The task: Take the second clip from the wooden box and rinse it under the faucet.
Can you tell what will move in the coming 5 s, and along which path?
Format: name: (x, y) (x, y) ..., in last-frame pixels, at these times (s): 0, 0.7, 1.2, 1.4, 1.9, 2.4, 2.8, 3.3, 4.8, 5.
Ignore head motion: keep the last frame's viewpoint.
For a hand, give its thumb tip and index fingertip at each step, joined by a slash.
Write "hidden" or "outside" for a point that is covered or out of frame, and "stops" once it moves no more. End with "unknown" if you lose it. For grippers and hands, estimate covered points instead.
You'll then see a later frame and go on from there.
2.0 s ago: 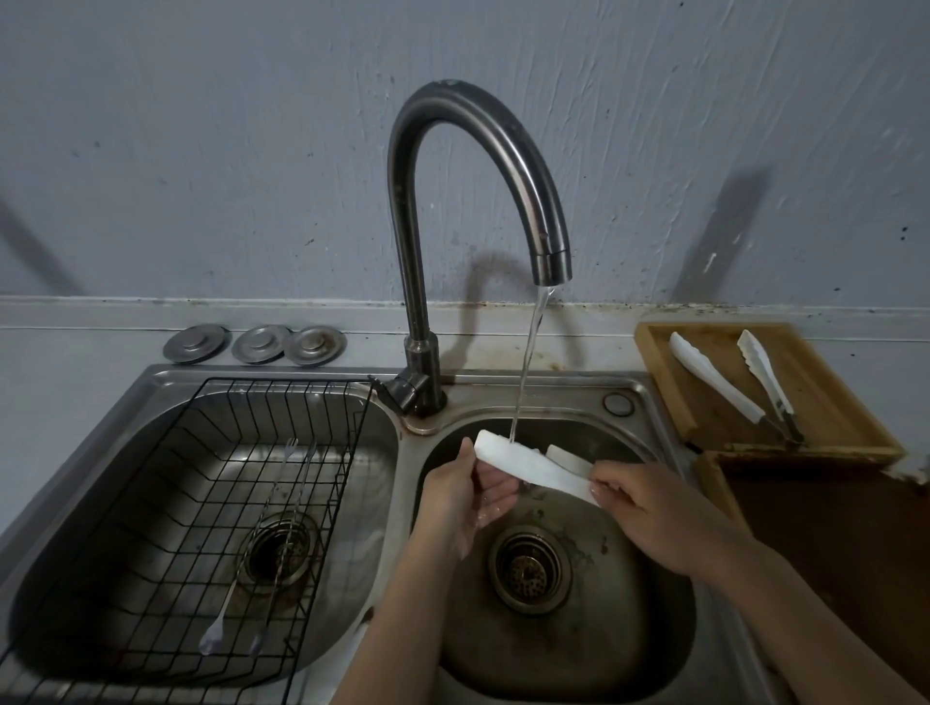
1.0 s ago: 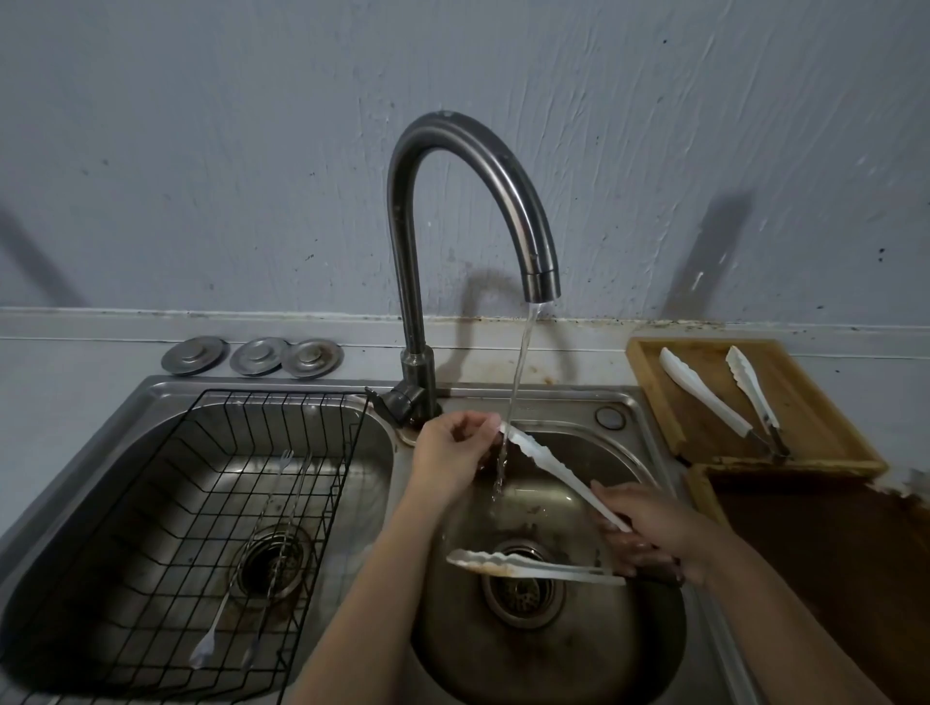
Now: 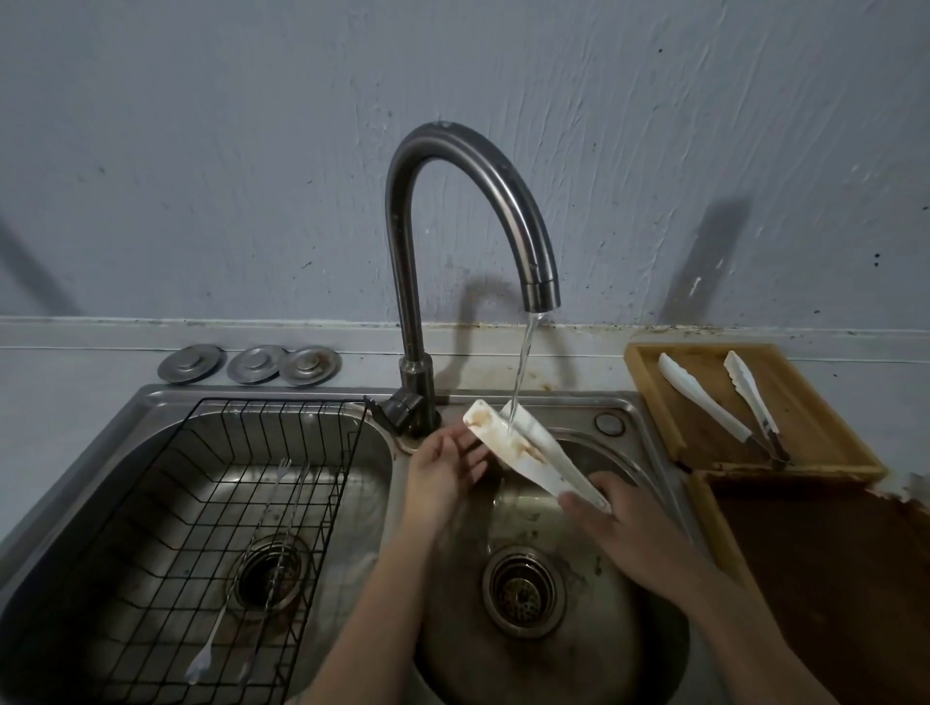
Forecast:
white kitchen tongs: (561, 471) (495, 458) (507, 459) (508, 461) (543, 499) (546, 492) (559, 510) (559, 516) (598, 489) (557, 471)
left hand: (455, 435)/(481, 428) (503, 461)/(519, 468) (517, 470)/(528, 486) (527, 496)/(533, 496) (516, 473)/(538, 492) (523, 485)/(523, 494) (532, 489)/(534, 495) (514, 459)/(524, 495) (489, 425)/(501, 440) (521, 422)/(540, 410)
right hand: (554, 487)/(566, 481) (503, 451)/(510, 456) (519, 442)/(527, 458) (515, 432)/(530, 456) (538, 476)/(563, 492) (523, 500)/(566, 466) (565, 500)/(582, 523) (562, 518)/(587, 531) (581, 518)/(614, 483) (539, 513)/(563, 486)

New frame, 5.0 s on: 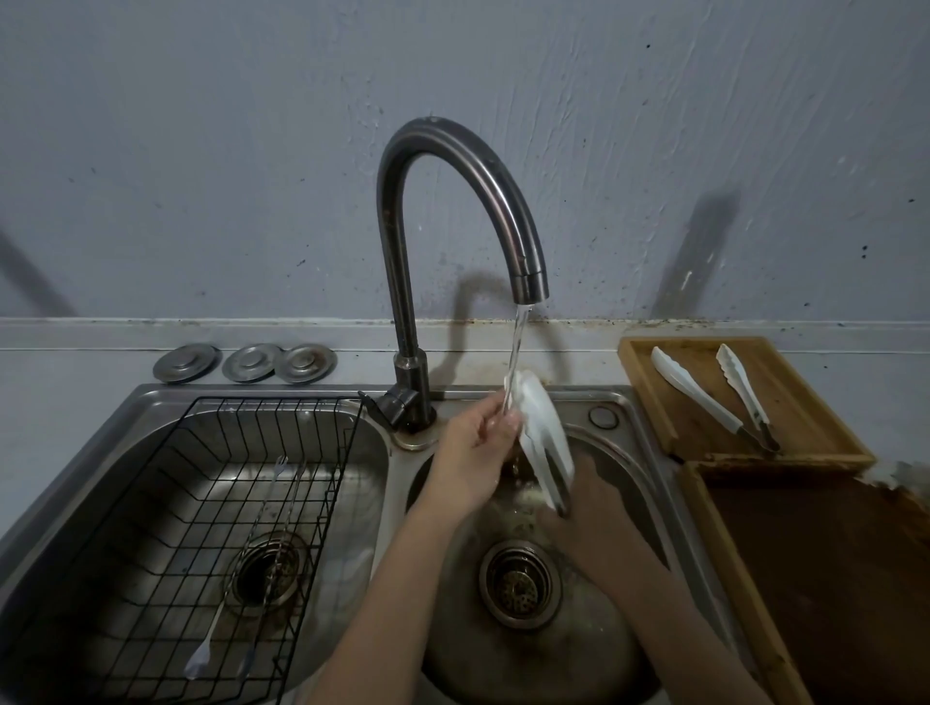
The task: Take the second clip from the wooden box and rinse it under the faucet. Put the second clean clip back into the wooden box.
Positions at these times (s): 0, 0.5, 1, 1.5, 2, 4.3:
white kitchen tongs: (551, 462) (516, 468) (527, 488) (547, 472) (500, 441) (549, 587)
left hand: (514, 415)/(533, 403) (522, 434)/(529, 448) (523, 444)/(533, 452) (459, 434)/(479, 438) (494, 480)/(521, 477) (388, 399)/(382, 387)
right hand: (533, 504)/(557, 477) (513, 518)/(515, 518) (538, 551)/(534, 542) (526, 496)/(545, 482) (484, 381)/(471, 362) (555, 554)/(569, 539)

